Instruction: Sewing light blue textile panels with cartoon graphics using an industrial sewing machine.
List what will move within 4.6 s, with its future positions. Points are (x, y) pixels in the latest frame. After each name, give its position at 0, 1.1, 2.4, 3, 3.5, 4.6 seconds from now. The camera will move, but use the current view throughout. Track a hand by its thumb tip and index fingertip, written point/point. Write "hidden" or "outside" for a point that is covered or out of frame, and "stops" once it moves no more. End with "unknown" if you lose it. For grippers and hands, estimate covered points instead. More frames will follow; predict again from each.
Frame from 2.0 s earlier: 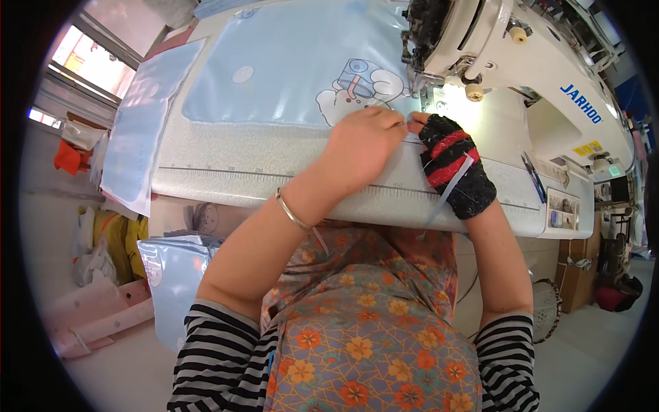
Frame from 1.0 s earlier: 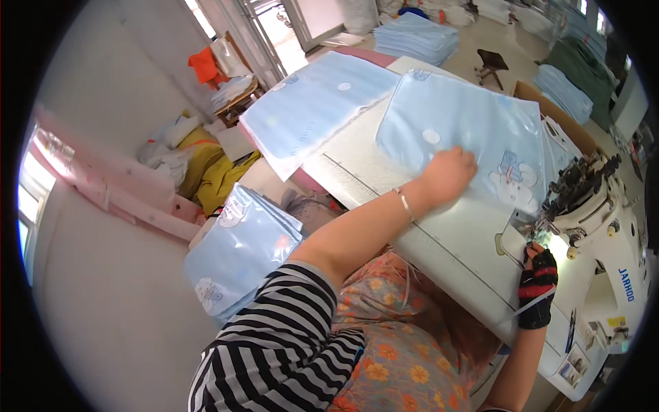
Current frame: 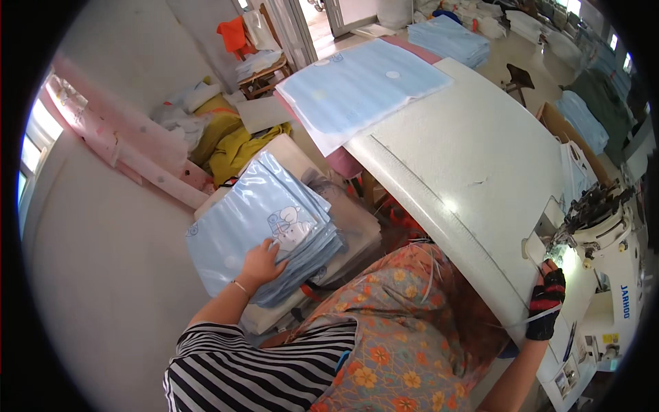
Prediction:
light blue cartoon-print panel: (252, 225) (289, 208) stops
light blue cartoon-print panel: (355, 90) (450, 206) (451, 229) (466, 232) (459, 230) (480, 249)
left hand: (280, 258)/(279, 243) (463, 269)/(461, 263) (536, 201)/(535, 196) (535, 196)/(536, 196) (533, 205)/(531, 204) (534, 259)/(545, 242)
right hand: (542, 276)/(544, 264) (511, 286)/(516, 265) (520, 282)/(529, 263) (510, 273)/(523, 258) (503, 275)/(502, 271) (504, 315)/(508, 307)

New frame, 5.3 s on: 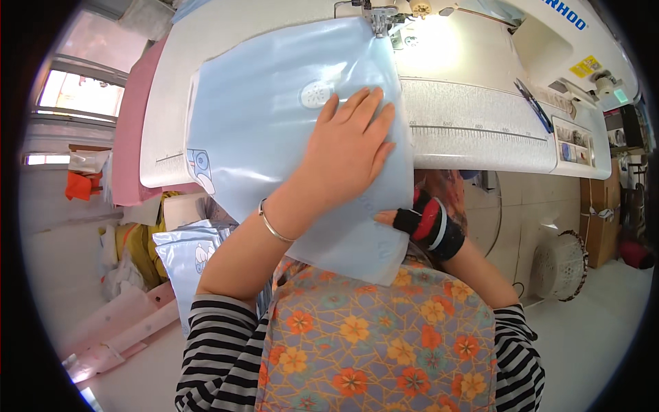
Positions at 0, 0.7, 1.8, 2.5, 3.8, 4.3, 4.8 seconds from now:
light blue cartoon-print panel: (301, 139) (281, 113) (288, 88) (282, 35) (272, 103) (277, 101) (275, 91)
left hand: (385, 144)/(388, 108) (380, 107)/(377, 81) (237, 192)/(243, 161) (225, 108)/(237, 88) (360, 209)/(371, 177) (330, 188)/(344, 160) (257, 197)/(255, 153)
right hand: (381, 217)/(371, 195) (366, 201)/(363, 179) (400, 173)/(382, 152) (373, 125)/(371, 80) (394, 107)/(381, 88) (413, 112)/(391, 102) (402, 148)/(382, 125)

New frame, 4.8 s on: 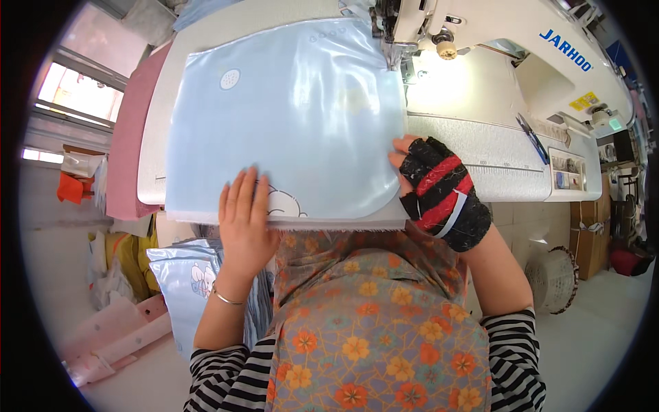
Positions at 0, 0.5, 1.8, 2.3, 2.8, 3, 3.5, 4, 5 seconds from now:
light blue cartoon-print panel: (288, 115) (286, 76) (288, 137) (301, 137) (304, 99) (300, 72) (298, 37) (293, 32) (251, 137)
left hand: (263, 221)/(264, 177) (214, 171)/(229, 138) (355, 266)/(371, 233) (205, 225)/(190, 208) (202, 190)/(197, 172) (202, 156)/(201, 142) (209, 96)/(212, 87) (210, 100)/(211, 92) (295, 253)/(303, 235)
right hand: (412, 180)/(396, 158) (404, 140)/(394, 117) (404, 124)/(391, 104) (406, 120)/(394, 103) (408, 127)/(396, 115) (408, 129)/(395, 114) (400, 130)/(393, 96) (400, 125)/(397, 98) (414, 104)/(407, 92)

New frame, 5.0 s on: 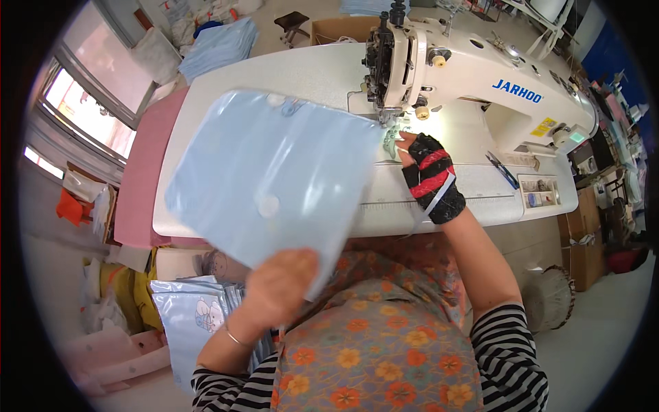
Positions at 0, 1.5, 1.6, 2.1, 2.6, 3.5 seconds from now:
light blue cartoon-print panel: (273, 180) (296, 136) (294, 127) (296, 94) (279, 93) (168, 336)
left hand: (307, 279)/(316, 262) (378, 201)/(385, 183) (375, 192)/(382, 175) (364, 147)/(374, 134) (345, 134)/(331, 99) (197, 348)/(187, 338)
right hand: (401, 155)/(396, 145) (403, 174)/(387, 166) (404, 174)/(387, 166) (401, 159)/(385, 142) (412, 157)/(396, 150) (405, 153)/(395, 147)

